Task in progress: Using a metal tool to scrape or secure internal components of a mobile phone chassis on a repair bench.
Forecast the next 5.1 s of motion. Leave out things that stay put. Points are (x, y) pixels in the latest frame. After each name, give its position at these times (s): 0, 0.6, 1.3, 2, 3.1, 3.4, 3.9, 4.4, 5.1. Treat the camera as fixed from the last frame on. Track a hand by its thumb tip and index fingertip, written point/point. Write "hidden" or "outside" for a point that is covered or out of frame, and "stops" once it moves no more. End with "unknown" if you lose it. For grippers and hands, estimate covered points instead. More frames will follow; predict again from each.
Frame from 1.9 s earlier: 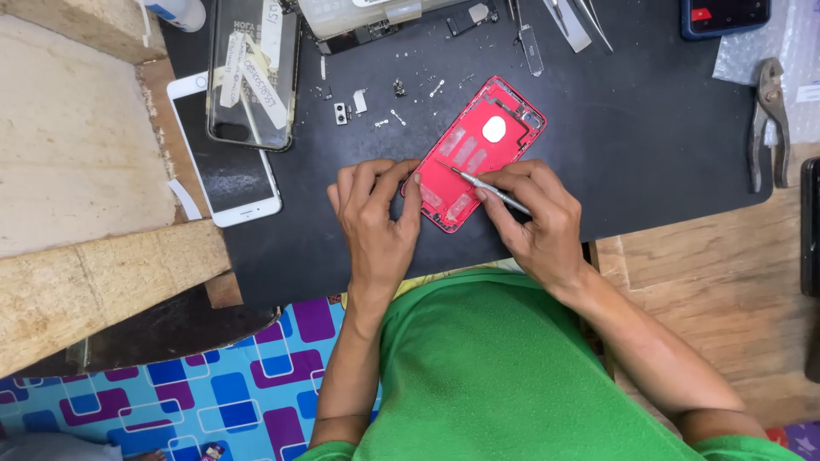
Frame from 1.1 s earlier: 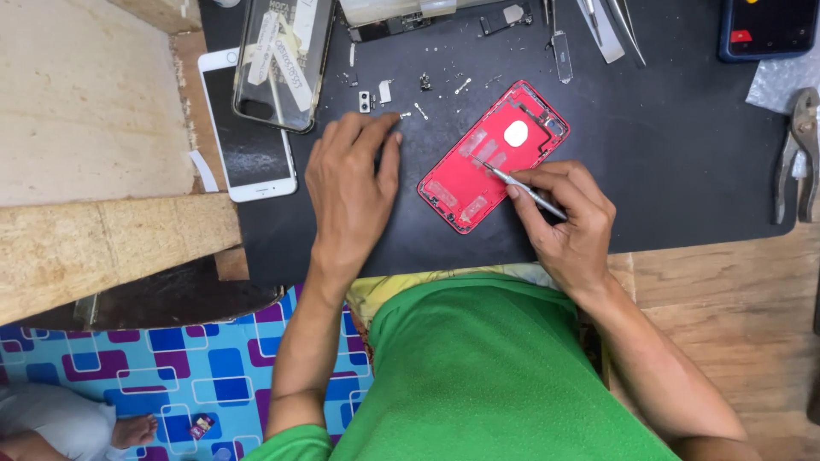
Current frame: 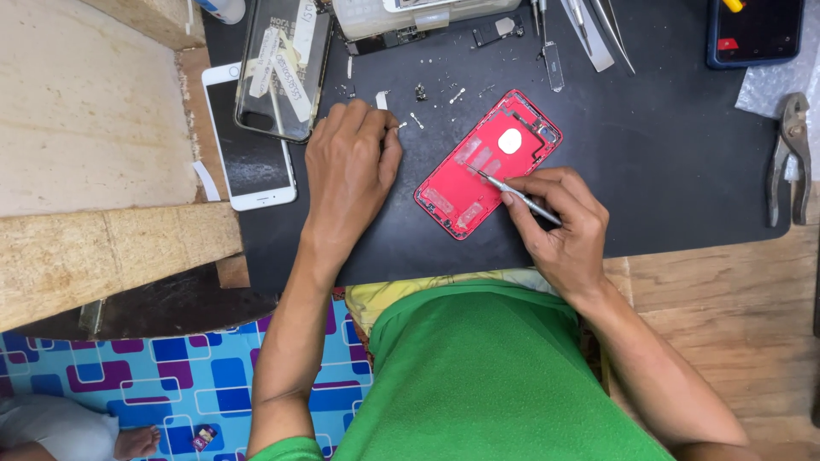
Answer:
silver precision screwdriver: (518, 196) (518, 195) (518, 195) (517, 194) (518, 197) (521, 196) (514, 168) (482, 165) (484, 165)
tiny silver metal bracket: (402, 124) (402, 124) (402, 124) (402, 124) hidden hidden hidden hidden (448, 192)
left hand: (390, 130)/(391, 132) (401, 129)/(393, 130) (390, 127)/(388, 133) (390, 132)/(392, 135) (395, 139)/(392, 145) (402, 157)/(403, 160) (440, 186)/(443, 183) (439, 183)/(443, 177) (446, 190)/(449, 181)
right hand: (506, 190)/(508, 182) (506, 190)/(508, 182) (506, 189)/(509, 181) (506, 190)/(508, 182) (505, 191)/(508, 182) (508, 190)/(509, 181) (500, 171)/(493, 163) (458, 179)/(459, 176) (462, 184)/(462, 178)

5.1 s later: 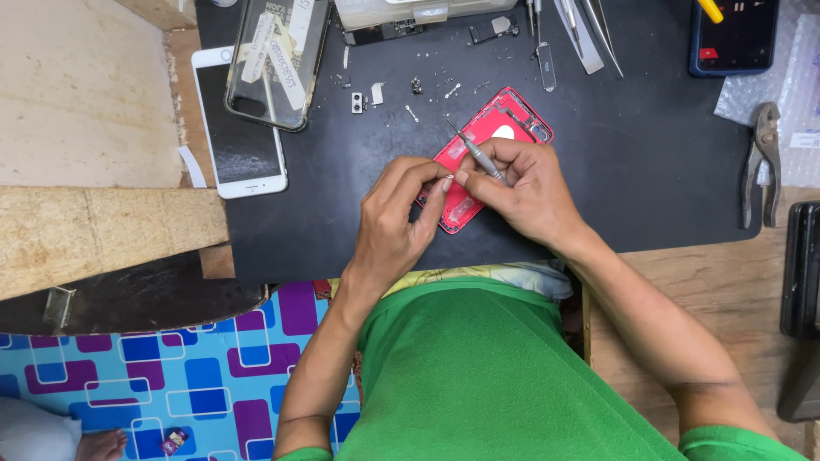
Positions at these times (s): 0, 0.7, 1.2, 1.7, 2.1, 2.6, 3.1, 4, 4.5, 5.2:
silver precision screwdriver: (482, 158) (464, 160) (475, 146) (465, 146) (465, 145) (467, 144) (485, 140) (512, 179) (504, 178) (502, 177)
left hand: (446, 178)/(450, 170) (421, 180)/(414, 163) (433, 176)/(431, 161) (437, 167)/(434, 158) (438, 162)/(432, 160) (441, 158)/(434, 158) (440, 156)/(437, 160) (449, 148)/(440, 154) stops
right hand: (460, 175)/(460, 170) (467, 171)/(454, 162) (476, 159)/(465, 147) (468, 155)/(460, 148) (468, 154)/(462, 146) (465, 152)/(459, 144) (477, 149)/(471, 140) (499, 176)/(503, 170) (492, 175)/(496, 172) (490, 174)/(494, 170)

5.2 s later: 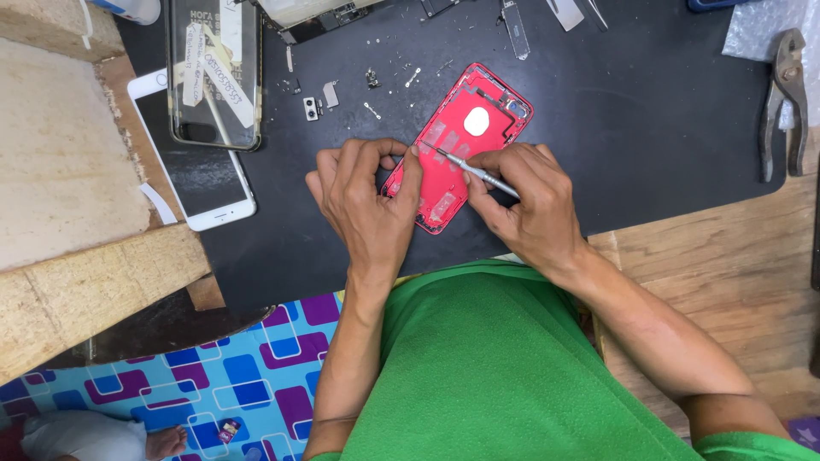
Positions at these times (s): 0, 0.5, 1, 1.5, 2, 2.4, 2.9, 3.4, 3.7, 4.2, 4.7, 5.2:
red phone chassis: (457, 149) (456, 149) (454, 153) (454, 155) (456, 152) (458, 150) (461, 150) (454, 155) (447, 161) (428, 171) (423, 173) (429, 166)
silver precision screwdriver: (478, 173) (472, 171) (468, 171) (470, 174) (471, 169) (471, 166) (473, 166) (470, 168) (466, 170) (407, 171) (394, 165) (451, 201)
left hand: (413, 151)/(406, 159) (413, 151)/(411, 148) (409, 155)/(409, 152) (408, 156)/(409, 153) (409, 153)/(411, 152) (410, 153)/(413, 151) (415, 153)/(415, 150) (408, 158)/(411, 154) (400, 172)/(400, 158) (375, 208)/(362, 200) (370, 208)/(359, 202) (379, 206)/(368, 185)
right hand: (464, 171)/(468, 168) (466, 173)/(465, 161) (462, 172)/(464, 163) (456, 176)/(468, 158) (456, 168)/(473, 157) (467, 157)/(478, 160) (469, 160)/(480, 161) (465, 162)/(477, 163) (454, 170)/(470, 165) (393, 170)/(392, 165) (380, 166)/(382, 157) (440, 194)/(438, 195)

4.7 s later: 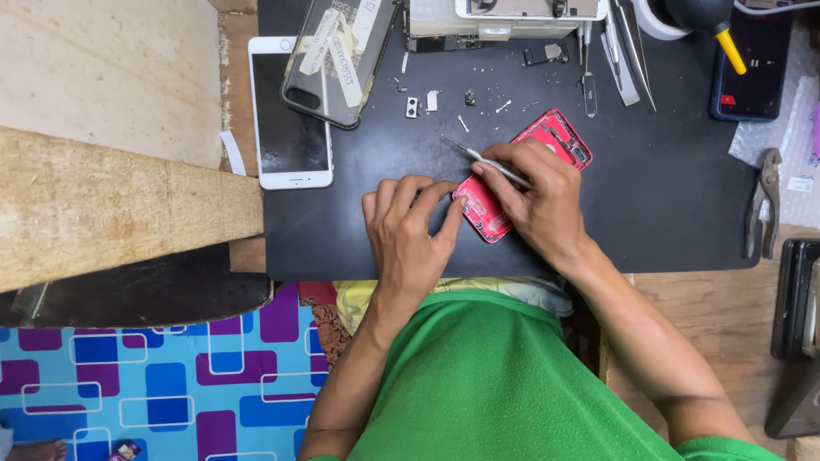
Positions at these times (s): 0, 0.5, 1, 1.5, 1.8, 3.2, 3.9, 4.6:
red phone chassis: (523, 175) (532, 169) (540, 166) (539, 165) (539, 166) (541, 165) (540, 166) (547, 165)
silver precision screwdriver: (492, 165) (528, 209) (532, 210) (529, 209) (529, 210) (529, 210) (528, 209) (565, 188)
left hand: (460, 198)/(455, 189) (474, 196)/(473, 175) (478, 193)/(483, 183) (476, 190)/(479, 185) (474, 191)/(478, 186) (476, 190)/(479, 183) (474, 191)/(478, 179) (497, 203)/(484, 175)
right hand: (478, 163)/(483, 156) (519, 201)/(517, 202) (518, 199)/(515, 200) (515, 200)/(513, 202) (517, 202)/(514, 203) (515, 201)/(514, 203) (515, 200)/(513, 201) (557, 179)/(561, 177)

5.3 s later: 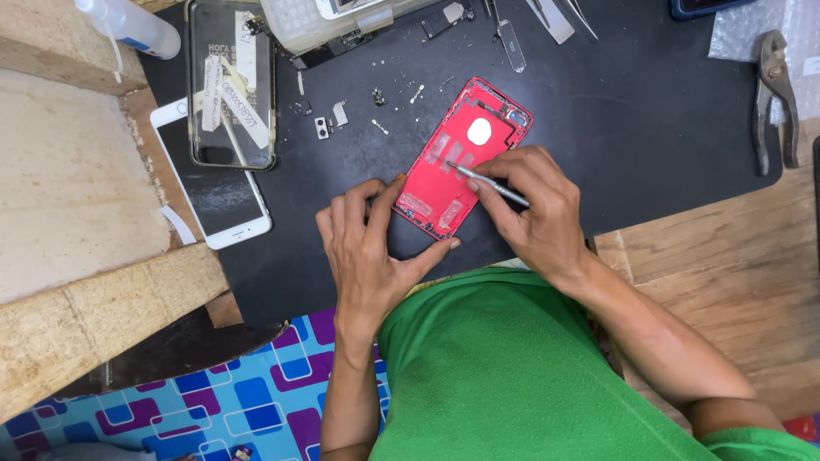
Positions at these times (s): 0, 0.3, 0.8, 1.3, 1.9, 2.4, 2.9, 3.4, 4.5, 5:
silver precision screwdriver: (489, 183) (479, 191) (476, 189) (475, 190) (479, 189) (461, 205) (462, 206) (472, 202) (472, 190) (471, 188)
right hand: (472, 176)/(477, 173) (464, 185)/(467, 181) (461, 183)/(465, 179) (460, 186)/(466, 181) (466, 182)/(468, 180) (448, 200)/(446, 197) (448, 202)/(449, 200) (459, 195)/(459, 194) (460, 184)/(462, 182) (454, 181)/(458, 180)

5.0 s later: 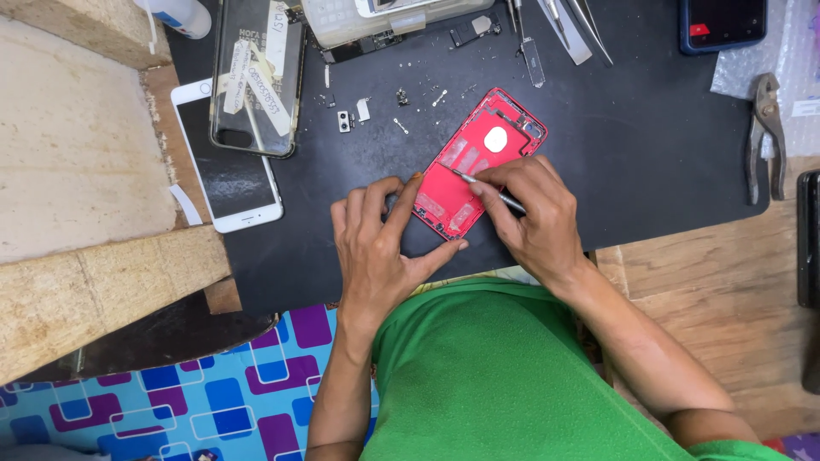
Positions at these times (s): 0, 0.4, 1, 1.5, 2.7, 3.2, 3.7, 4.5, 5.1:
red phone chassis: (478, 165) (477, 165) (478, 166) (478, 167) (476, 167) (454, 173) (443, 185) (433, 196) (436, 194)
silver precision screwdriver: (488, 190) (488, 189) (489, 189) (488, 190) (487, 190) (524, 181) (562, 138) (403, 116) (449, 109)
left hand: (462, 242)/(420, 179) (460, 243)/(419, 179) (459, 242)/(420, 179) (459, 244)/(420, 180) (460, 243)/(419, 180) (427, 242)/(394, 172) (409, 248)/(381, 167) (407, 234)/(373, 173) (408, 233)/(376, 172)
right hand: (472, 182)/(476, 181) (468, 185)/(481, 182) (473, 178)/(485, 182) (472, 181)/(486, 179) (468, 185)/(484, 182) (511, 169)/(516, 174) (563, 145)/(564, 133) (400, 135)/(385, 113) (424, 137)/(427, 135)

